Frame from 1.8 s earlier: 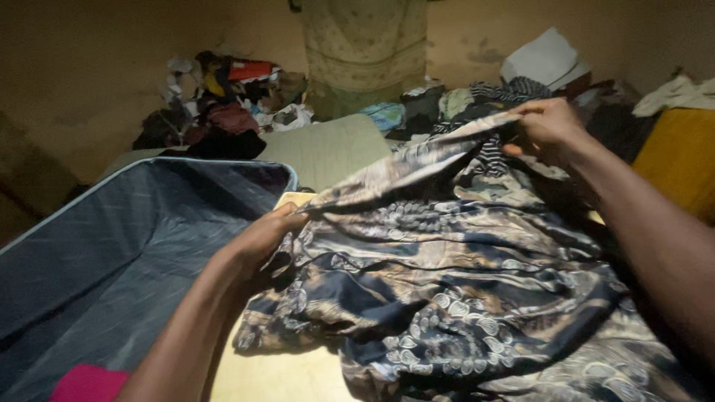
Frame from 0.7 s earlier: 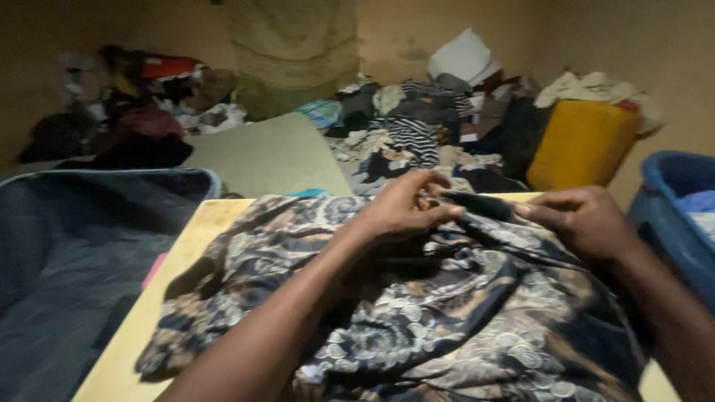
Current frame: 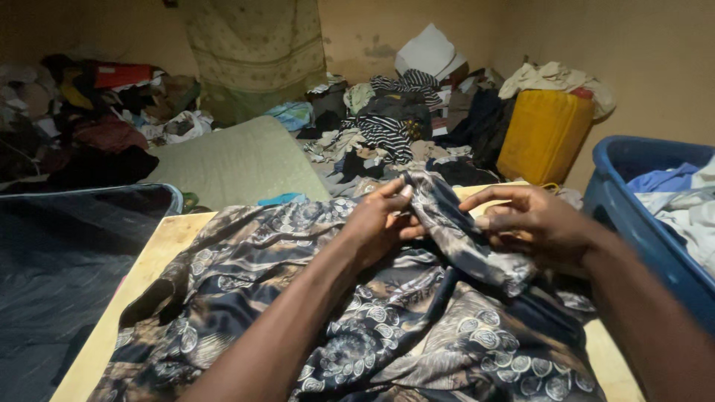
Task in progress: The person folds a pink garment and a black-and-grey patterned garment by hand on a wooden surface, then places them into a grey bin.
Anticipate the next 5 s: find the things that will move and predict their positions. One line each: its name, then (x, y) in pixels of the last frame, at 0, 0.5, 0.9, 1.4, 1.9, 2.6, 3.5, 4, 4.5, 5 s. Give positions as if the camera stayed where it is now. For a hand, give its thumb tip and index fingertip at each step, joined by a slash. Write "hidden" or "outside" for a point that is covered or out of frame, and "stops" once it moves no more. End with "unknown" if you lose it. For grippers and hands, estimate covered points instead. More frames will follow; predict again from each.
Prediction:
black-and-grey patterned shirt: (385, 307) (387, 303) (387, 303) (357, 288) (335, 276) (416, 261) (374, 277) (370, 276) (366, 250) (364, 234)
left hand: (413, 192)/(425, 182) (407, 189)/(410, 194) (450, 214)/(428, 179) (496, 234)/(492, 227) (441, 189)/(441, 186) (460, 142)/(446, 122) (394, 211)/(387, 190) (394, 208)/(388, 210) (354, 275)/(352, 238) (337, 246)/(339, 244)
right hand: (480, 227)/(465, 213) (522, 218)/(517, 212) (506, 188)/(500, 183) (505, 196)/(504, 190) (493, 234)/(470, 208) (534, 242)/(532, 238) (516, 225)/(543, 229) (555, 165)/(550, 174) (505, 176)/(501, 177) (515, 142)/(508, 139)

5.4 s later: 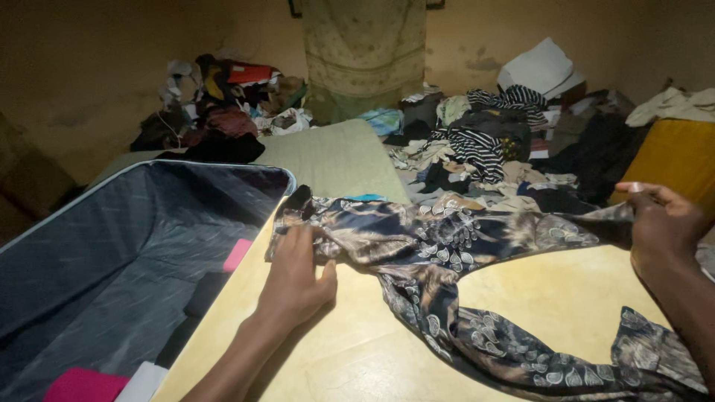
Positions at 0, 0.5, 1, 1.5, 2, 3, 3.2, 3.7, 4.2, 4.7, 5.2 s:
black-and-grey patterned shirt: (430, 251) (441, 248) (426, 244) (442, 245) (455, 242) (452, 300) (450, 299) (471, 306) (461, 306) stops
left hand: (330, 265)/(324, 240) (259, 215)/(276, 198) (308, 263)/(309, 258) (324, 221)/(336, 213) (257, 206)/(254, 211) (359, 205)/(354, 206) (364, 219)/(357, 202) (379, 242)/(367, 219) (321, 202)/(300, 191) (301, 177)/(296, 184) (372, 241)/(363, 220)
right hand: (633, 187)/(624, 190) (613, 208)/(624, 215) (625, 218)/(634, 216) (692, 204)/(688, 208) (694, 279)/(701, 261) (554, 266)/(569, 252) (555, 251)/(571, 223) (642, 280)/(666, 256) (626, 259)/(662, 255) (606, 221)/(620, 203) (602, 252)/(640, 231)

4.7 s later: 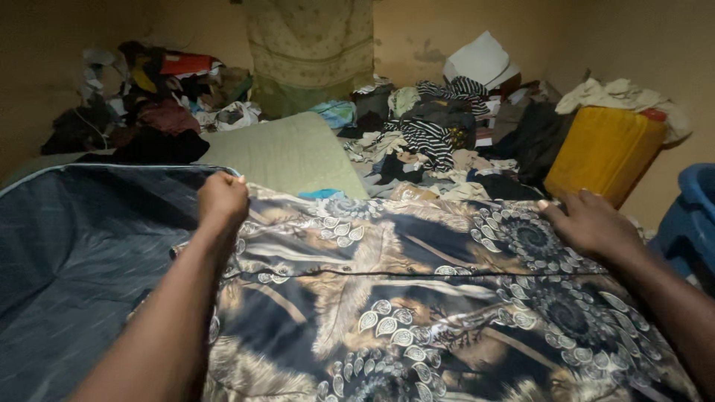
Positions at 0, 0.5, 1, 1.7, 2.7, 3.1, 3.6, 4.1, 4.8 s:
black-and-grey patterned shirt: (413, 296) (417, 296) (422, 293) (418, 284) (334, 293) (399, 279) (417, 295) (417, 257) (404, 264)
left hand: (243, 177)/(238, 185) (321, 242)/(312, 220) (333, 212)/(324, 195) (277, 216)/(269, 192) (184, 364)/(223, 316) (234, 270)/(243, 280) (230, 291)/(240, 309) (259, 197)/(260, 216) (193, 245)/(197, 251)
right hand: (545, 203)/(557, 185) (543, 233)/(575, 210) (534, 206)/(554, 195) (533, 197)/(555, 195) (348, 284)/(345, 237) (506, 373)/(483, 309) (655, 360)/(645, 348) (593, 215)/(601, 212) (590, 233)/(599, 220)

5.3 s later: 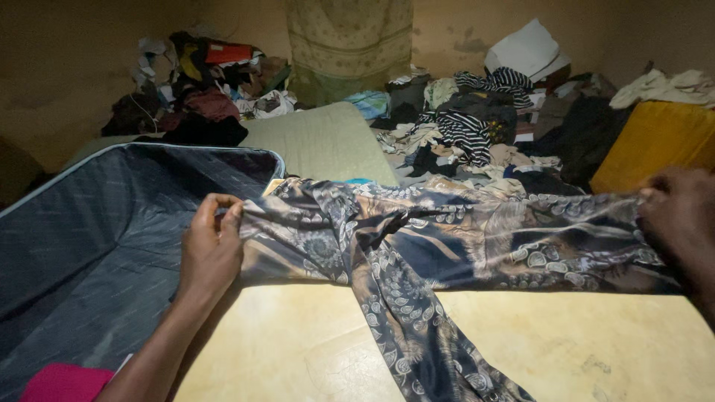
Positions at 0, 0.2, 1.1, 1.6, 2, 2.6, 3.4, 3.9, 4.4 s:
black-and-grey patterned shirt: (436, 243) (431, 243) (437, 234) (444, 263) (439, 260) (405, 250) (422, 248) stops
left hand: (236, 210)/(243, 208) (247, 227)/(243, 213) (304, 159)/(294, 161) (302, 198)/(294, 199) (282, 190)/(280, 192) (278, 253)/(270, 243) (277, 256)/(267, 195) (216, 268)/(223, 252) (211, 271)/(226, 262)
right hand: (644, 201)/(651, 200) (624, 206)/(632, 201) (597, 211)/(613, 206) (661, 263)/(664, 241) (647, 233)/(655, 220) (410, 256)/(430, 270) (481, 181)/(467, 188) (457, 237)/(471, 229) (400, 208)/(415, 217)

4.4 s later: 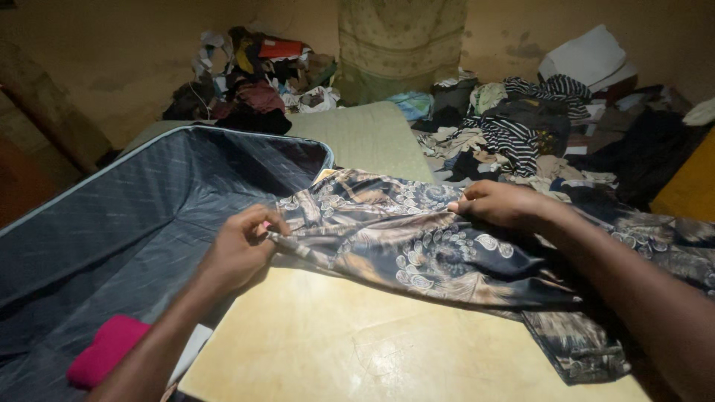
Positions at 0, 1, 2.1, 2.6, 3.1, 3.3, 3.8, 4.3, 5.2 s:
black-and-grey patterned shirt: (469, 251) (494, 256) (503, 256) (495, 250) (487, 252) (487, 252) (486, 250) (498, 290) (497, 296)
left hand: (272, 245)/(286, 239) (462, 216)/(479, 216) (457, 194)/(450, 197) (451, 195)/(435, 201) (452, 194)/(435, 202) (450, 198)/(434, 201) (449, 203)/(438, 198) (453, 256)/(444, 243) (373, 170)/(370, 186)
right hand: (452, 207)/(466, 218) (547, 248)/(547, 246) outside outside outside outside (610, 235)/(605, 209) (645, 297)/(642, 252) (706, 227)/outside

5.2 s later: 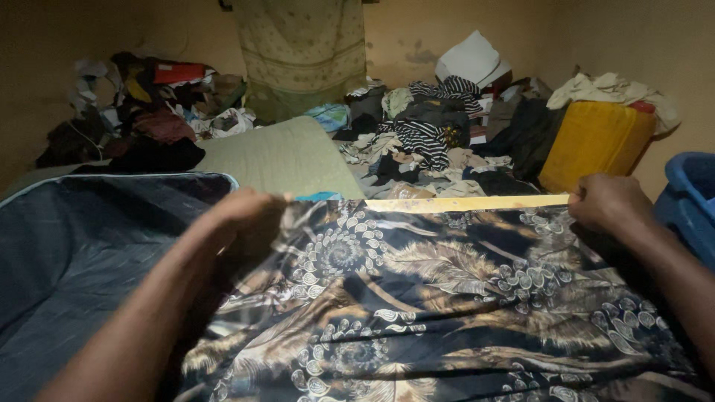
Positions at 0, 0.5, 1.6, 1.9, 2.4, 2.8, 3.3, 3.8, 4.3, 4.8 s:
black-and-grey patterned shirt: (425, 301) (423, 279) (399, 259) (381, 259) (363, 265) (369, 265) (349, 270) (398, 267) (400, 257) (410, 261)
left hand: (281, 200)/(282, 216) (269, 169)/(276, 183) (237, 298)/(232, 315) (220, 307)/(224, 288) (170, 282)/(196, 260) (182, 320)/(216, 301) (223, 311)/(209, 315) (234, 259)/(232, 268) (235, 254)/(234, 266) (244, 263)/(236, 261)
right hand: (575, 202)/(584, 198) (570, 177)/(571, 178) (592, 265)/(596, 254) (428, 273)/(414, 254) (287, 275)/(229, 254) (277, 290)/(260, 269) (350, 279)/(354, 271) (549, 257)/(576, 263) (560, 188)/(564, 204) (546, 208)/(558, 212)

